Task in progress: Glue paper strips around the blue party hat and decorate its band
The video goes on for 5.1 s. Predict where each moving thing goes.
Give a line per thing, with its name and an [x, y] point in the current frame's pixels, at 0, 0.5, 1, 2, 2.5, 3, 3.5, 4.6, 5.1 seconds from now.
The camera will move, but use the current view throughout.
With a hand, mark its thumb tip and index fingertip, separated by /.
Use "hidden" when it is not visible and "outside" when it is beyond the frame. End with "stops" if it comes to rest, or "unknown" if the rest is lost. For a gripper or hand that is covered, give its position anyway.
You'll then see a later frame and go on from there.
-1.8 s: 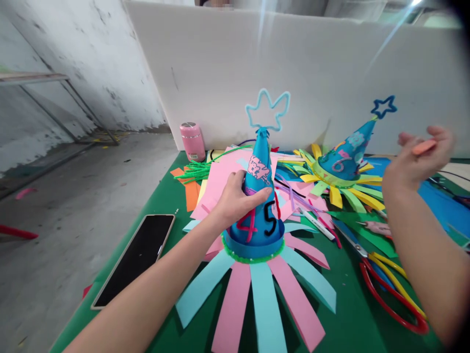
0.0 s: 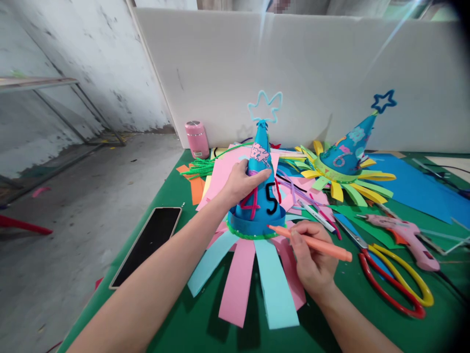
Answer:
orange marker pen: [311, 242] [313, 241] [310, 237] [299, 239] [302, 238] [300, 238] stops
right hand: [293, 234]/[291, 237] [294, 233]/[292, 231] [292, 231]/[289, 226] [281, 235]/[280, 230] [284, 234]/[282, 229] [283, 234]/[281, 229] stops

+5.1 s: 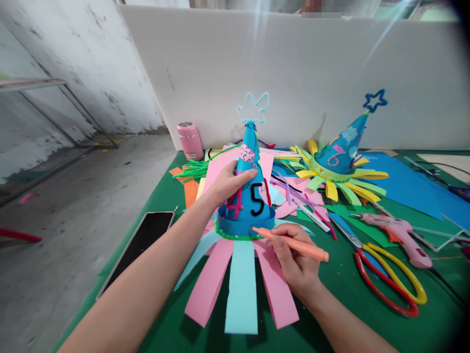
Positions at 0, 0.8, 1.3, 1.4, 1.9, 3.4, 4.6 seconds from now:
orange marker pen: [291, 243] [294, 241] [296, 241] [297, 240] [299, 239] [319, 236] [291, 247]
right hand: [274, 239]/[272, 236] [277, 237]/[275, 233] [278, 236]/[277, 235] [279, 235]/[277, 234] [283, 232]/[280, 234] [302, 229]/[298, 225] [272, 241]/[269, 239]

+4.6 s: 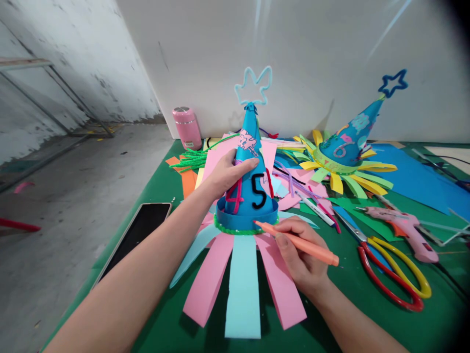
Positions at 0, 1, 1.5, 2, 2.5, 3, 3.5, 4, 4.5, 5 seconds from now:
orange marker pen: [297, 242] [301, 242] [305, 243] [304, 243] [305, 242] [308, 241] [309, 241] [312, 241] [296, 246] [294, 245]
right hand: [277, 236]/[274, 234] [283, 233]/[278, 234] [285, 234]/[281, 234] [285, 234]/[281, 235] [287, 233]/[284, 234] [289, 230]/[285, 233] [290, 231]/[287, 234] [292, 231]/[289, 234] [276, 243]/[275, 238] [276, 241]/[273, 238]

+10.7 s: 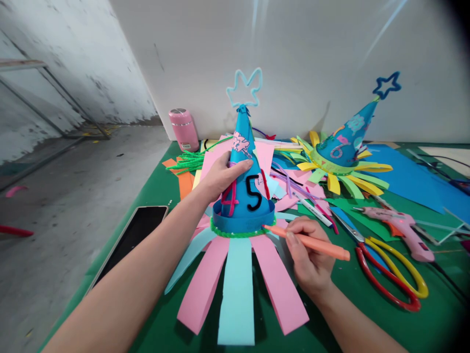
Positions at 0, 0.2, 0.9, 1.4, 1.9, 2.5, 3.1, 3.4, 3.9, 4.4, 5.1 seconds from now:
blue party hat with pink and light blue paper strips: [243, 193] [243, 193] [243, 194] [243, 194] [242, 206] [239, 231] [275, 181] [254, 198] [255, 199] [251, 188] [250, 186]
orange marker pen: [307, 242] [305, 242] [309, 242] [319, 239] [332, 227] [259, 182] hidden [278, 151] [268, 151] [351, 181] [323, 220]
right hand: [290, 233]/[288, 237] [288, 234]/[285, 239] [290, 234]/[289, 237] [301, 229]/[299, 233] [311, 210]/[313, 197] [233, 219]/[240, 158] unknown

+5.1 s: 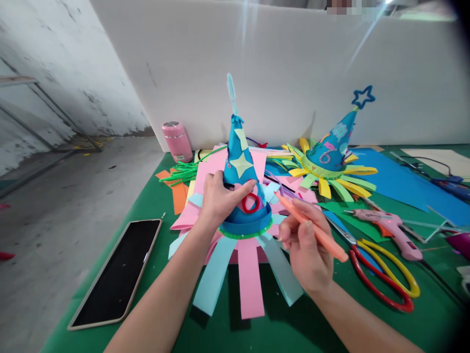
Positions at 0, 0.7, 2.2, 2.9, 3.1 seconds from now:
orange marker pen: [311, 227] [295, 229] [277, 245] [280, 244] [282, 242]
right hand: [301, 223]/[290, 205] [283, 222]/[275, 220] [260, 243]/[259, 240] [263, 240]/[263, 240] [265, 239]/[265, 238]

